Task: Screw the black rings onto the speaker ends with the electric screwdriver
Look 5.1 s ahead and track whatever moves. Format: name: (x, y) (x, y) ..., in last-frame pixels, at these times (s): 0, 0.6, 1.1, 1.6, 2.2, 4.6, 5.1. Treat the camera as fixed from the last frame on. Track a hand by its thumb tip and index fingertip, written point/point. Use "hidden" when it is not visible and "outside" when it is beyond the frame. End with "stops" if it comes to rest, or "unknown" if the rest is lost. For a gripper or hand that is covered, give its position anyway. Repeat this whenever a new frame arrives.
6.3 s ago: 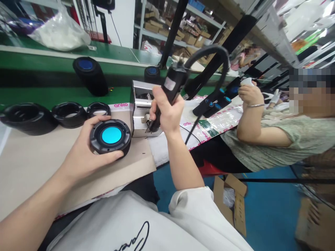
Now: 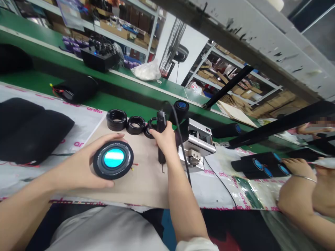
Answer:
black electric screwdriver: (162, 136) (147, 148) (157, 151) (160, 154) (155, 152) hidden hidden
black speaker with blue end: (114, 160) (130, 156) (133, 157) (134, 159) (134, 160) (171, 166) (171, 167)
black plastic ring: (152, 126) (131, 156) (134, 157) (135, 158) (135, 159) (171, 165) (171, 165)
left hand: (116, 177)/(121, 135) (143, 174)/(126, 128) (148, 175)/(129, 130) (149, 191)/(127, 132) (146, 188)/(135, 139) (174, 179)/(174, 149) (174, 179)/(174, 149)
right hand: (149, 129)/(158, 124) (137, 173)/(137, 136) (138, 175)/(145, 139) (134, 178)/(145, 144) (134, 178)/(148, 141) unknown

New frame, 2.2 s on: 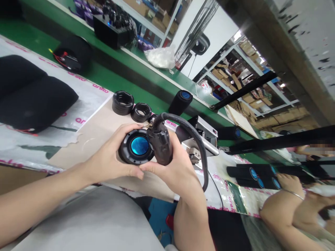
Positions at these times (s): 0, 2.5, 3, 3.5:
black electric screwdriver: (161, 143) hidden hidden (292, 172)
black speaker with blue end: (138, 147) (173, 160) (173, 160) (170, 159)
black plastic ring: (139, 146) (173, 159) (173, 159) (171, 157)
left hand: (147, 177)/(142, 125) (174, 173)/(179, 144) (174, 173)/(179, 144) (172, 172)/(178, 142)

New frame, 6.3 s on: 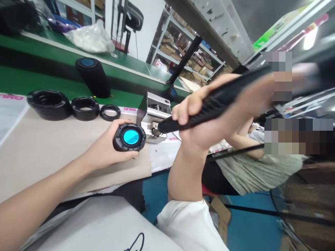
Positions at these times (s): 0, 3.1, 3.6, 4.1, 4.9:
black electric screwdriver: (215, 103) hidden hidden (117, 112) (105, 118)
black speaker with blue end: (129, 139) outside outside stops
black speaker with blue end: (94, 77) (94, 77) hidden hidden (73, 144)
black plastic ring: (110, 112) (110, 112) (110, 112) (104, 115) (84, 127)
left hand: (136, 149)/(131, 123) (46, 24)/(23, 15) unknown

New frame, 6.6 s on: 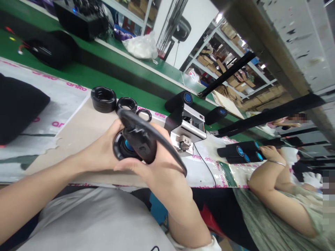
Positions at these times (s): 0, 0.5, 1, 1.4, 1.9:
black electric screwdriver: (141, 142) (157, 147) (161, 142) (162, 142) (153, 141)
black plastic ring: (127, 144) (133, 143) stops
right hand: (121, 158)/(141, 124) (132, 161)/(148, 127) (132, 164)/(148, 123) (132, 160)/(150, 126) (130, 161)/(146, 130)

